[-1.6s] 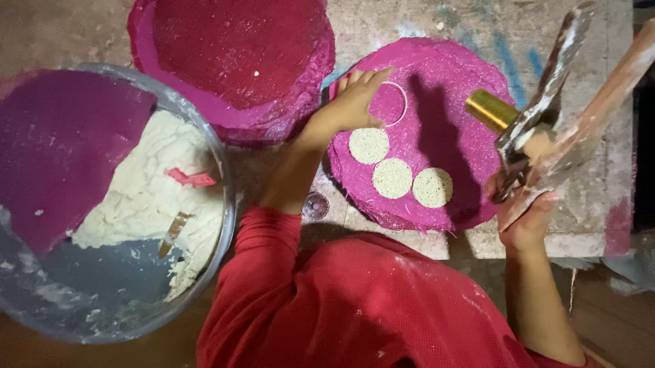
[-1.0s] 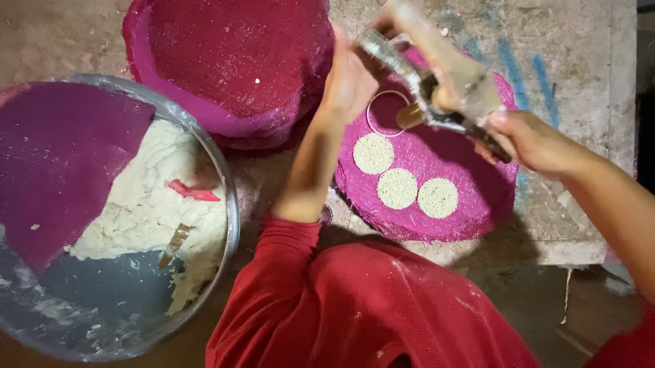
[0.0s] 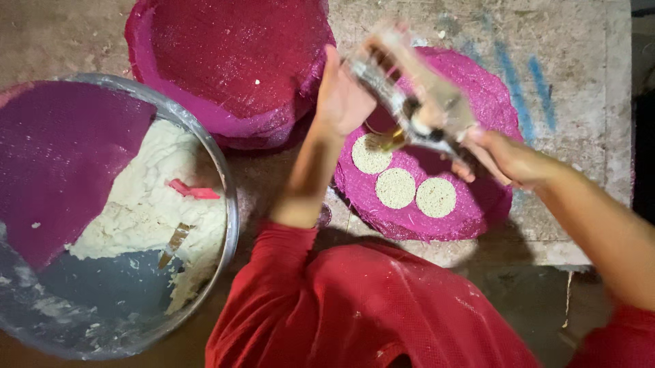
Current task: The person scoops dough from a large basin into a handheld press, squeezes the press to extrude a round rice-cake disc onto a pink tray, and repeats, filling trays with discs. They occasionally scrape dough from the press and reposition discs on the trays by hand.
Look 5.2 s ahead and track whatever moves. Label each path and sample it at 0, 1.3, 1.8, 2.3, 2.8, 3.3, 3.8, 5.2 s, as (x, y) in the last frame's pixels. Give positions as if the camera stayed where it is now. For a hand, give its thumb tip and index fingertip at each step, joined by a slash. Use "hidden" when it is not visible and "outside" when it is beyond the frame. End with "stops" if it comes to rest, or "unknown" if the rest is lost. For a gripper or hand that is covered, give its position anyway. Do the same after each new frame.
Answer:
wooden dough press with brass barrel: (425, 107) (389, 94) (405, 80) (447, 72) (562, 151) (491, 138) (351, 315) (118, 245)
thin white ring mold: (385, 119) (385, 119) (385, 119) (382, 110) (407, 82) (422, 84) stops
left hand: (353, 53)/(393, 32) (314, 34)/(331, 47) (324, 21)/(343, 34) (385, 116)/(353, 80) (409, 109)/(394, 44) (442, 169)/(478, 86) (334, 292)/(347, 262) (149, 251)/(108, 246)
right hand: (468, 128)/(459, 164) (425, 104)/(433, 127) (437, 91)/(444, 108) (482, 115)/(457, 125) (563, 196)/(524, 180) (482, 194)/(490, 198) (391, 325)/(394, 294) (237, 201)/(216, 186)

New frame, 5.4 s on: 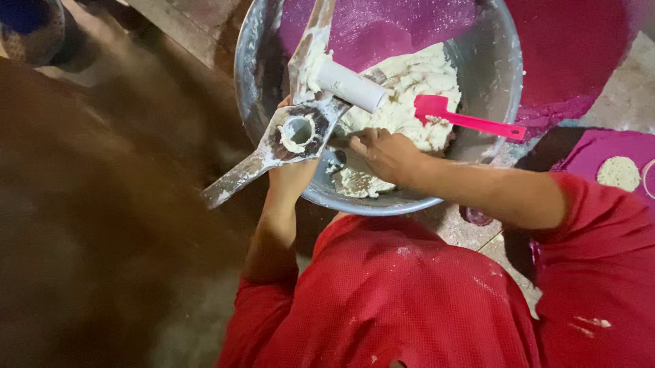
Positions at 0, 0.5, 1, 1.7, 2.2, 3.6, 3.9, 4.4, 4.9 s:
wooden dough press with brass barrel: (309, 110) (309, 102) (298, 96) (363, 134) (351, 113) (319, 59) (264, 18) (494, 196) (570, 260)
flat metal dough knife: (343, 143) (386, 147) (408, 167) (399, 168) (409, 169) (374, 107) (375, 131) hidden hidden
left hand: (325, 128)/(302, 96) (322, 120)/(303, 91) (313, 111)/(295, 84) (377, 151)/(374, 124) (357, 124)/(350, 94) (329, 75)/(316, 47) (294, 59)/(287, 40) (449, 208)/(458, 179) (524, 267)/(541, 253)
right hand: (361, 161)/(358, 137) (406, 156)/(404, 152) (427, 166)/(402, 153) (417, 155)/(407, 143) (426, 143)/(414, 131) (397, 113)/(392, 89) (392, 131)/(379, 99) (576, 235)/(593, 182) (590, 322)/outside

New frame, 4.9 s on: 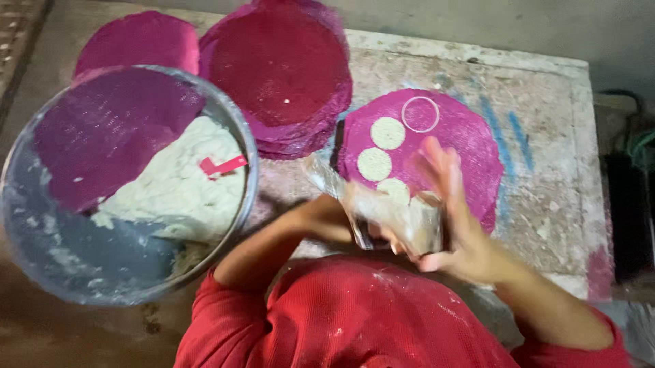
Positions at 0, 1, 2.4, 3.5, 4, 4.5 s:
wooden dough press with brass barrel: (394, 217) (509, 213) (403, 169) (385, 166) (388, 152) (443, 164)
round pink mesh tray with discs: (420, 169) (415, 168) (409, 157) stops
left hand: (381, 241)/(388, 221) (350, 159)/(343, 146) (325, 108)/(336, 106) (321, 108)/(331, 113) (325, 92)/(338, 97) (358, 209)/(346, 147)
right hand: (423, 260)/(421, 179) (473, 268)/(472, 230) (446, 180)/(440, 206) (415, 175)/(423, 217) (419, 166)/(426, 198) (466, 204)/(434, 194)

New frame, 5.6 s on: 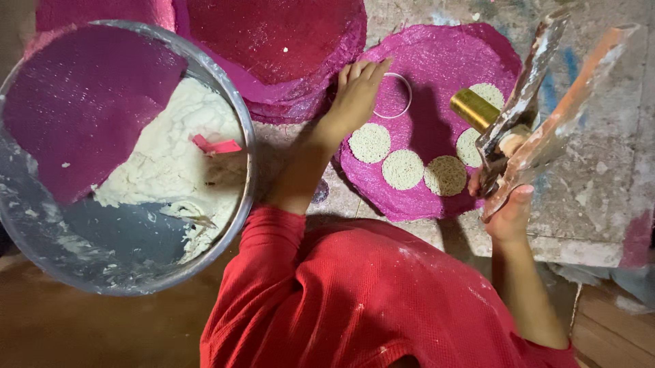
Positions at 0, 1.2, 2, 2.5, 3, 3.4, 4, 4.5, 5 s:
wooden dough press with brass barrel: (517, 141) (417, 83) (410, 65) (416, 65) (457, 50) (509, 87) (551, 132) (322, 269) (266, 275)
thin white ring mold: (390, 95) (388, 102) (388, 102) (388, 102) (388, 102) (385, 99) (417, 119) (418, 132) (418, 132)
left hand: (371, 90)/(387, 56) (326, 28)/(349, 44) (322, 6)/(348, 22) (337, 20)/(373, 27) (364, 93)/(360, 66) (392, 123)/(374, 64) (410, 146)/(403, 123) (330, 230)/(333, 216) (232, 255)/(239, 233)
right hand: (531, 194)/(490, 167) (449, 84)/(468, 118) (446, 74)/(459, 104) (451, 72)/(459, 105) (489, 74)/(468, 100) (528, 130)/(490, 131) (558, 179)/(515, 169) (380, 278)/(383, 221) (286, 273)/(287, 254)

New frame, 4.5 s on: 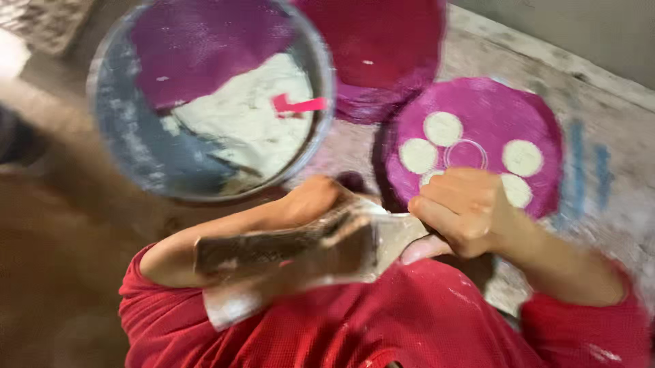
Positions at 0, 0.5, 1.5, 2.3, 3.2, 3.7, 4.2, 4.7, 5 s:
wooden dough press with brass barrel: (343, 245) (287, 237) (181, 135) (182, 128) (255, 134) (253, 127) (243, 125) (222, 118) (179, 104)
flat metal dough knife: (235, 166) (235, 166) (252, 161) (286, 165) (239, 143) (236, 141) (229, 133) (203, 121) (218, 86)
left hand: (356, 218)/(362, 209) (252, 216)/(267, 199) (208, 150)/(169, 131) (210, 143)/(177, 123) (268, 152)/(258, 134) (270, 144)/(261, 114) (257, 131)/(253, 105) (245, 125)/(225, 89) (204, 110)/(182, 88)
right hand: (404, 259)/(422, 209) (328, 219)/(323, 215) (280, 156)/(273, 146) (307, 166)/(303, 170) (282, 141)/(266, 134) (274, 133)/(258, 131) (271, 129)/(260, 124) (243, 118)/(238, 113) (275, 96)/(250, 79)

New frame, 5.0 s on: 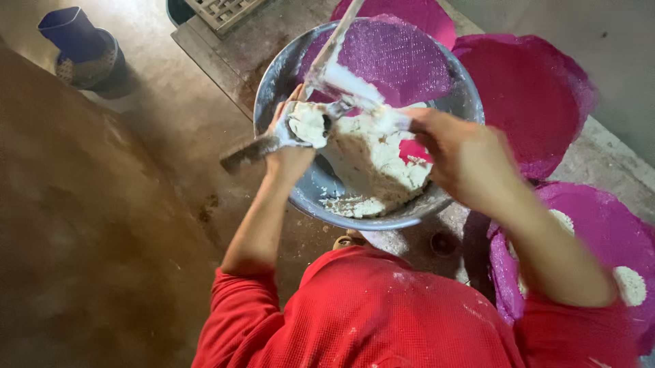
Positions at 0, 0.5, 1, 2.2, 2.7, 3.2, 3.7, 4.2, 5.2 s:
wooden dough press with brass barrel: (312, 110) (332, 101) (324, 76) (531, 315) (609, 307) (574, 266) (580, 267) (562, 259) (639, 308)
flat metal dough knife: (389, 120) (377, 113) (377, 163) (353, 190) stops
left hand: (331, 123)/(321, 99) (341, 120)/(326, 91) (330, 112)/(333, 95) (506, 331)/(522, 322) (586, 194)/outside (545, 170)/(555, 177) (553, 181)/(561, 187) (544, 170)/(552, 179) (510, 268)/(542, 225)
right hand: (424, 143)/(409, 121) (398, 151)/(393, 126) (398, 161)/(399, 123) (560, 366)/(613, 350) outside/(560, 352) (611, 305)/(564, 335) (612, 306)/(589, 345) (590, 292)/(562, 325) outside/(600, 336)

